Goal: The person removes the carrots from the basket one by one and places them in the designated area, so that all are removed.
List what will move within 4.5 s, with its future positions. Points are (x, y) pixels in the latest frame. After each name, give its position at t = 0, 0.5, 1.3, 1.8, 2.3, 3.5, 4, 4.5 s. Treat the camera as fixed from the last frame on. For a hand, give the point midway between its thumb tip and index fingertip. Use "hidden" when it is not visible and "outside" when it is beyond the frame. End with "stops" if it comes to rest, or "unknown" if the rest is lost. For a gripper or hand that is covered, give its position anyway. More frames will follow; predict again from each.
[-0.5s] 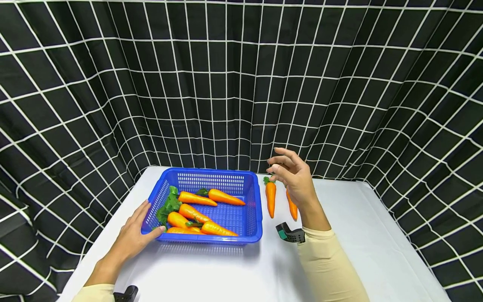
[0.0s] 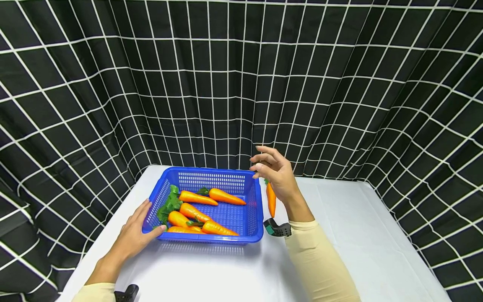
orange carrot with green leaves: (225, 197) (225, 197) (225, 197) (225, 197) (225, 197) (224, 198) (223, 204) (223, 207)
right hand: (261, 158) (248, 162) (231, 171) (224, 177) (219, 183) (220, 193) (221, 198) (222, 203)

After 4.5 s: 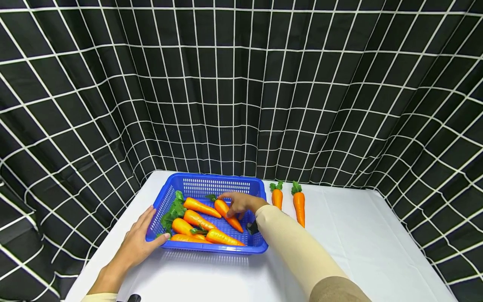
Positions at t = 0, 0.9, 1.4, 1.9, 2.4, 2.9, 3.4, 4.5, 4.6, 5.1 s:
orange carrot with green leaves: (227, 214) (224, 206) (226, 199) (228, 196) (235, 198) (247, 203) (264, 202) (305, 196) (308, 195) (319, 193)
right hand: (226, 209) (226, 199) (229, 191) (233, 186) (241, 186) (255, 191) (272, 190) (314, 185) (317, 185) (328, 184)

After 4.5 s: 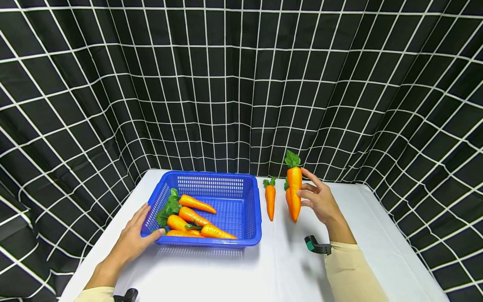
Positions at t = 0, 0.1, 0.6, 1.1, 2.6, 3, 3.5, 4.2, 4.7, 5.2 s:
orange carrot with green leaves: (295, 190) (297, 189) (308, 187) (315, 190) (315, 200) (312, 202) (311, 203) stops
right hand: (304, 180) (306, 179) (317, 179) (322, 183) (322, 195) (320, 198) (318, 200) (319, 200) (320, 200) (329, 195)

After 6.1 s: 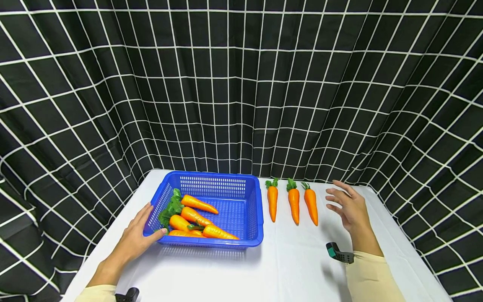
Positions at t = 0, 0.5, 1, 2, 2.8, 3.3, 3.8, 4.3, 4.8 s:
right hand: (336, 184) (328, 177) (314, 174) (269, 165) (240, 168) (229, 174) (218, 185) (210, 203) (208, 217)

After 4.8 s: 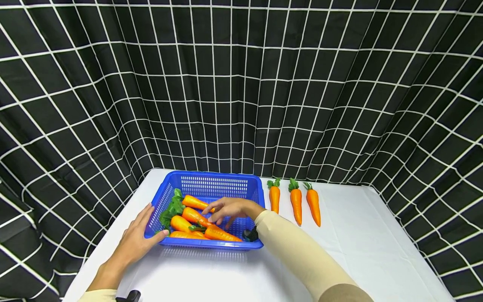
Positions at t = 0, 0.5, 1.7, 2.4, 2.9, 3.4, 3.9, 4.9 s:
orange carrot with green leaves: (220, 235) (220, 235) (222, 234) (218, 224) (219, 213) (225, 205) (240, 205) (275, 200)
right hand: (210, 219) (212, 225) (217, 229) (212, 215) (215, 201) (224, 191) (240, 188) (280, 183)

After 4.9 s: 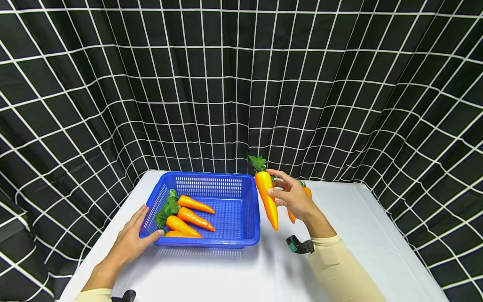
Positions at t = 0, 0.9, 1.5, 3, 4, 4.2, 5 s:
orange carrot with green leaves: (267, 197) (294, 194) (310, 192) (328, 195) (325, 203) stops
right hand: (271, 181) (299, 178) (316, 176) (334, 184) (332, 194) stops

